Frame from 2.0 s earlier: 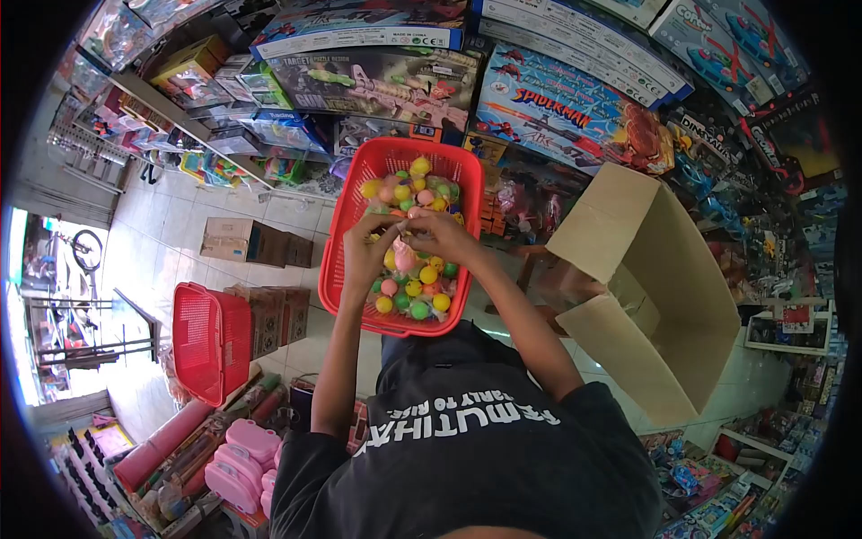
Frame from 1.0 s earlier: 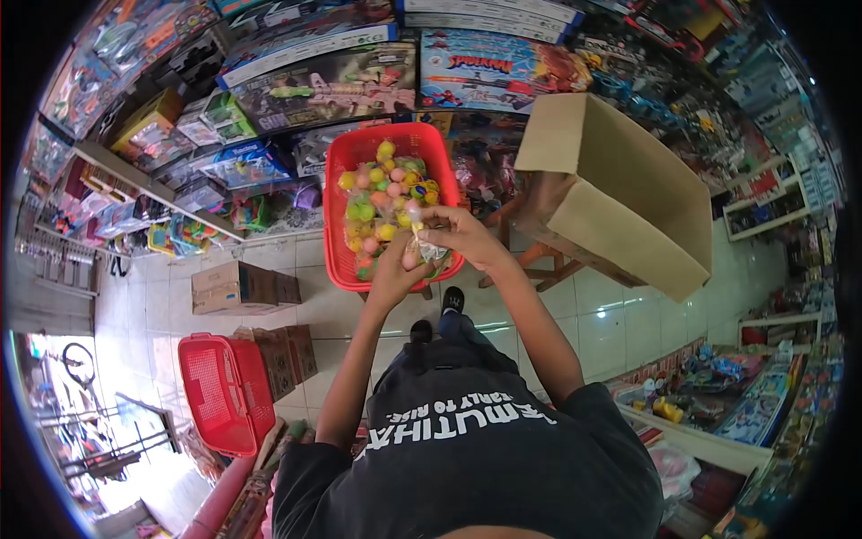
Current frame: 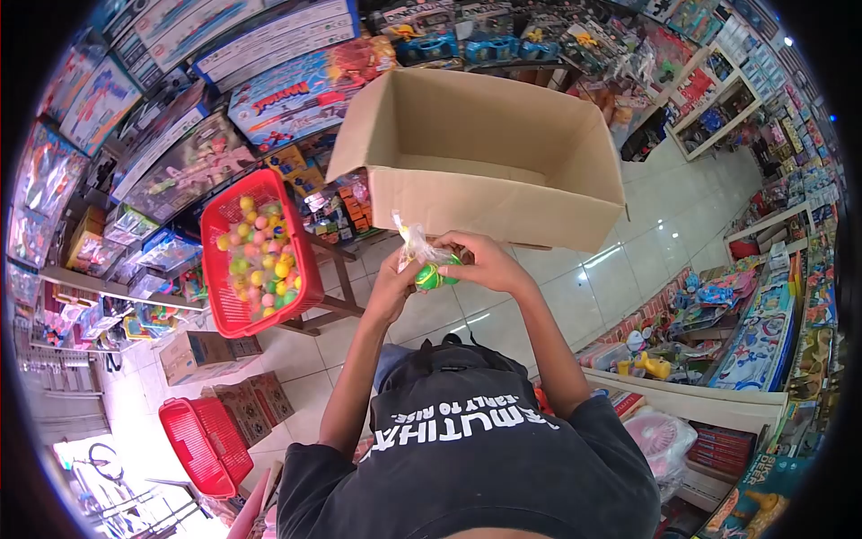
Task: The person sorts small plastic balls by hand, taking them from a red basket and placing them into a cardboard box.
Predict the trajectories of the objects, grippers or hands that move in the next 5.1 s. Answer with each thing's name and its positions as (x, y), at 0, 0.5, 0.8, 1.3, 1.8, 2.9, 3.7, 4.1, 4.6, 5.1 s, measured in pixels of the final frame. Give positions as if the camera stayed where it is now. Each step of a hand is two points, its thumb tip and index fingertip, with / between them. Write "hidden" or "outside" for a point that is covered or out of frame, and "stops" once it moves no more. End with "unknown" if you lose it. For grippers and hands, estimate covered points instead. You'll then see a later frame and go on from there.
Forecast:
bag of pink balls: (412, 252) (451, 229) (404, 163) (372, 102) (372, 108) (401, 97) (445, 141) (424, 164) (418, 179) (415, 181)
bag of green balls with green toy: (431, 276) (513, 224) (519, 159) (443, 132) (403, 161) hidden hidden hidden hidden hidden
left hand: (423, 259)/(429, 249) (450, 211)/(465, 212) (398, 144)/(409, 143) (365, 84)/(376, 84) (366, 86)/(376, 87) (401, 77)/(401, 78) (431, 126)/(420, 132) (422, 141)/(418, 142) (421, 153)/(415, 160) (414, 163)/(412, 165)
right hand: (443, 269)/(438, 251) (515, 222)/(520, 223) (518, 157)/(531, 161) (444, 130)/(440, 129) (403, 167)/(401, 163) (426, 116)/(419, 116) (449, 127)/(445, 131) (420, 157)/(423, 160) (412, 172)/(422, 159) (411, 172)/(419, 164)

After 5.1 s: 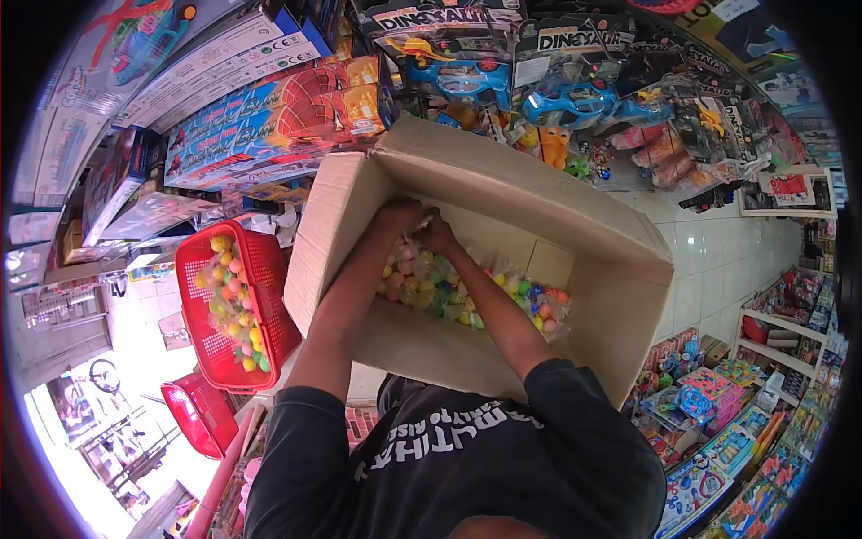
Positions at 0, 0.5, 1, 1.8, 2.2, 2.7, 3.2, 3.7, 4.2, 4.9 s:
bag of pink balls: (416, 232) (411, 233) (411, 250) (411, 250) hidden hidden hidden hidden hidden hidden
left hand: (415, 222)/(414, 217) (413, 216)/(417, 210) (386, 396)/(392, 373) (410, 395)/(407, 392) (368, 405)/(372, 403) (323, 414)/(327, 409) (245, 410)/(248, 403) (205, 343)/(202, 330) (222, 336)/(213, 320) (203, 338)/(193, 320)
right hand: (408, 234)/(425, 212) (444, 230)/(447, 215) (487, 391)/(484, 366) (463, 364)/(466, 361) (440, 373)/(442, 370) (349, 387)/(352, 383) (255, 407)/(259, 403) (212, 332)/(211, 320) (222, 314)/(208, 301) (192, 301)/(196, 299)

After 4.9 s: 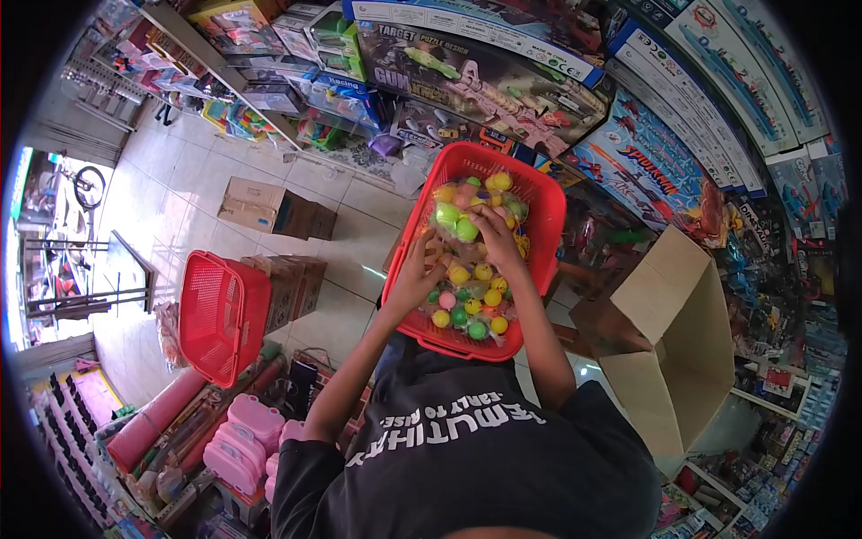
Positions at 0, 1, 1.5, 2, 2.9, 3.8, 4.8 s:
bag of lime green balls: (455, 221) (402, 282) (388, 308) (376, 306) (416, 323) (549, 407) (676, 381)
bag of yellow smiley balls: hidden hidden hidden (426, 243) (455, 324) (559, 409) (677, 423)
left hand: (446, 265)/(434, 233) (389, 280)/(388, 276) (376, 282)/(369, 295) (365, 283)/(357, 295) (408, 313)/(416, 309) (556, 409)/(560, 393) (682, 373)/(681, 367)
right hand: (474, 217)/(468, 217) (440, 259)/(436, 245) (417, 264)/(422, 236) (420, 281)/(418, 262) (462, 329)/(473, 330) (564, 416)/(568, 412) (680, 428)/(679, 426)

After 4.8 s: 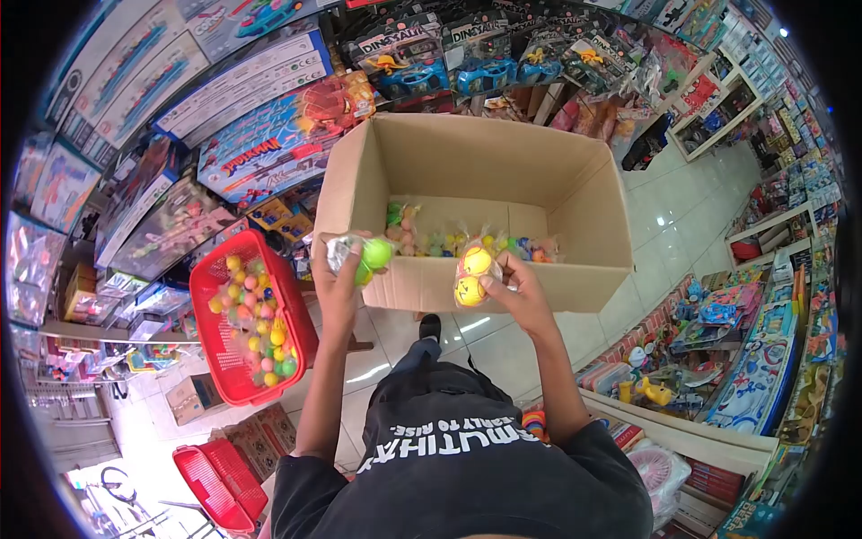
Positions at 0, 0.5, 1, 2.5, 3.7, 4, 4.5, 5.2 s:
bag of lime green balls: (369, 256) (375, 162) (407, 166) (443, 181) (425, 222) (427, 220) (422, 219) (433, 216)
bag of yellow smiley balls: (473, 276) (457, 191) (435, 210) hidden hidden hidden hidden (419, 215)
left hand: (357, 245)/(353, 241) (365, 151)/(360, 150) (408, 153)/(405, 148) (450, 172)/(447, 167) (418, 223)/(424, 209) (421, 226)/(428, 207) (420, 207)/(425, 201) (420, 236)/(425, 225)
right hand: (485, 277)/(490, 275) (463, 193)/(470, 193) (433, 214)/(438, 212) (459, 179)/(443, 175) (433, 224)/(440, 223) (434, 221)/(437, 211) (444, 223)/(442, 220) (500, 239)/(486, 223)

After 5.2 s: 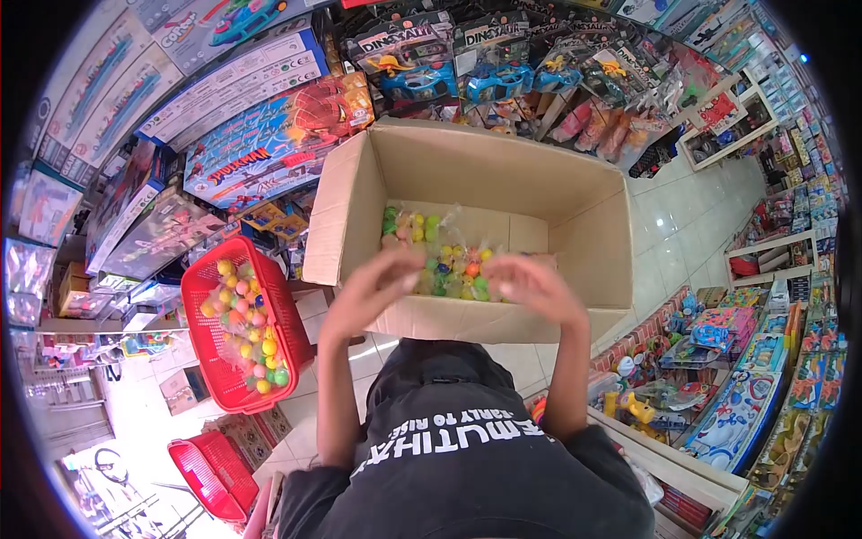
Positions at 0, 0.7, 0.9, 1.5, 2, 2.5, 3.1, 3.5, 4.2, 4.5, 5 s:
bag of green balls with green launcher: hidden hidden hidden hidden (289, 354) (289, 354) (289, 354) (289, 354) (281, 354) (258, 347) (240, 341)
left hand: (415, 281)/(421, 266) (416, 386)/(413, 381) (407, 403)/(403, 399) (332, 437)/(334, 434) (270, 444)/(270, 437) (224, 385)/(218, 374) (249, 361)/(246, 344) (247, 361)/(243, 342) (238, 368)/(230, 349) (228, 375)/(225, 355) (212, 367)/(219, 357)
right hand: (500, 290)/(486, 268) (466, 383)/(463, 382) (470, 392)/(468, 390) (384, 406)/(383, 404) (301, 426)/(302, 422) (251, 378)/(255, 372) (270, 360)/(255, 345) (269, 364)/(257, 342) (259, 376)/(255, 354) (228, 367)/(230, 354) (224, 374)/(221, 353)

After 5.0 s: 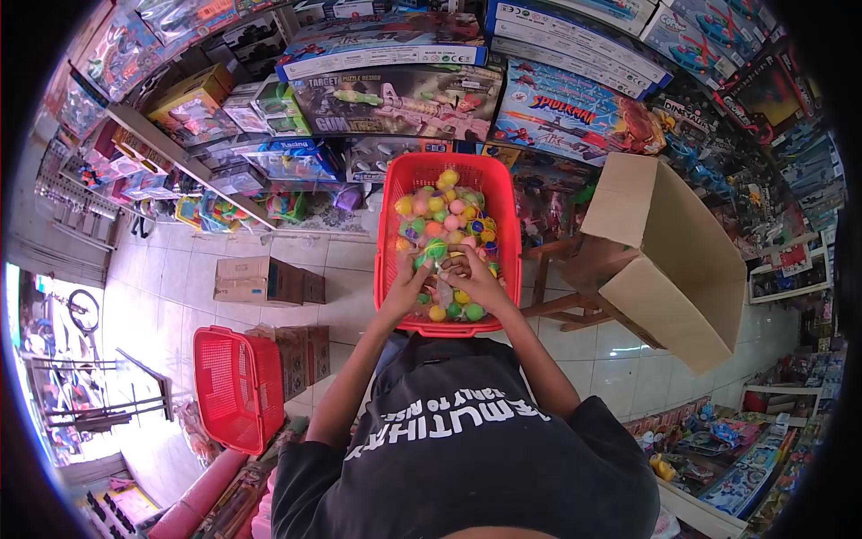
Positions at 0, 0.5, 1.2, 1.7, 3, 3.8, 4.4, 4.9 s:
bag of green balls with green launcher: (434, 256) (435, 269) (449, 289) (432, 274) (435, 275) (498, 277) (595, 315) (648, 267)
bag of green balls with striped toy: (473, 311) (473, 311) (473, 311) (476, 307) (446, 292) (521, 313) (643, 342) (691, 319)
left hand: (429, 263)/(431, 257) (424, 279)/(424, 271) (439, 291)/(448, 267) (430, 281)/(422, 285) (433, 277)/(432, 260) (517, 294)/(517, 275) (634, 311)/(635, 312) (693, 259)/(692, 259)
right hand: (444, 277)/(448, 254) (439, 282)/(442, 278) (445, 281)/(444, 283) (489, 303)/(489, 292) (456, 283)/(454, 273) (522, 320)/(529, 297) (647, 351)/(652, 351) (696, 331)/(703, 334)

